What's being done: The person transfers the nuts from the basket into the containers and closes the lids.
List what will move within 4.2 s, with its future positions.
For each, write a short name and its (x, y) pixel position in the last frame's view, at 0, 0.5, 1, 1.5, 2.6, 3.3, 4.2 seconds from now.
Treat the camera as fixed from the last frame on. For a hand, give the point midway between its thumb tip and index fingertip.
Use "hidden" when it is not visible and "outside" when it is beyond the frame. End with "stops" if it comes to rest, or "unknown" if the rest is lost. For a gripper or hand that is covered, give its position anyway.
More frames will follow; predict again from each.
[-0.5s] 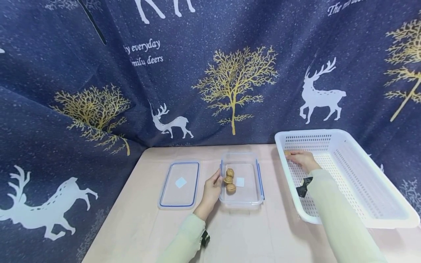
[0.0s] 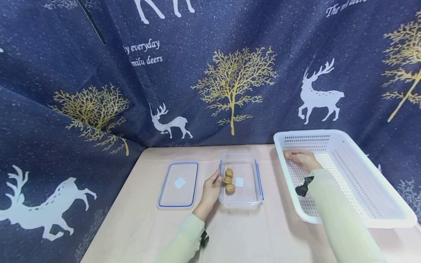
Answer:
brown walnut: (287, 155) (289, 149) (290, 143) (290, 137) (258, 129) (239, 141) (231, 157)
right hand: (286, 154) (289, 148) (291, 142) (290, 136) (260, 129) (240, 141) (232, 157)

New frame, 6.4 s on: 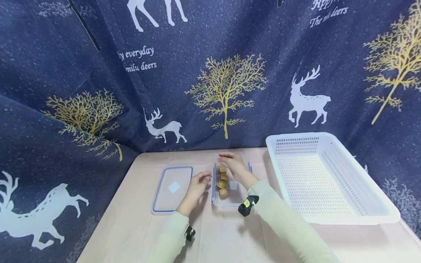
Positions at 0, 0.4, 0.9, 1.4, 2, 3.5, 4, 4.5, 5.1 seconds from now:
clear plastic lid with blue rim: (173, 188) (173, 188) (173, 188) (173, 188) (174, 189) (180, 174) (193, 170) (206, 170) (220, 164)
left hand: (209, 176) (193, 171) (173, 170) (158, 177) (159, 185) (162, 172) (175, 169) (187, 169) (200, 163)
right hand: (218, 156) (207, 157) (194, 170) (188, 184) (186, 191) (194, 177) (210, 171) (224, 170) (240, 163)

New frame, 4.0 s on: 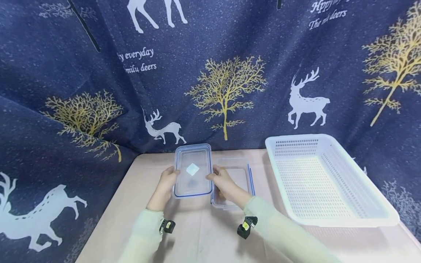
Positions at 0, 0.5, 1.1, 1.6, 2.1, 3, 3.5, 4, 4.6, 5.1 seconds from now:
clear plastic lid with blue rim: (193, 171) (205, 171) (220, 165) (223, 156) (219, 150) (221, 152) (222, 166) (227, 172) (232, 177) (232, 179)
left hand: (174, 170) (186, 171) (199, 164) (203, 157) (199, 154) (197, 157) (200, 166) (209, 169) (215, 176) (215, 177)
right hand: (209, 172) (223, 171) (239, 164) (245, 150) (242, 144) (247, 150) (242, 159) (248, 165) (251, 171) (251, 173)

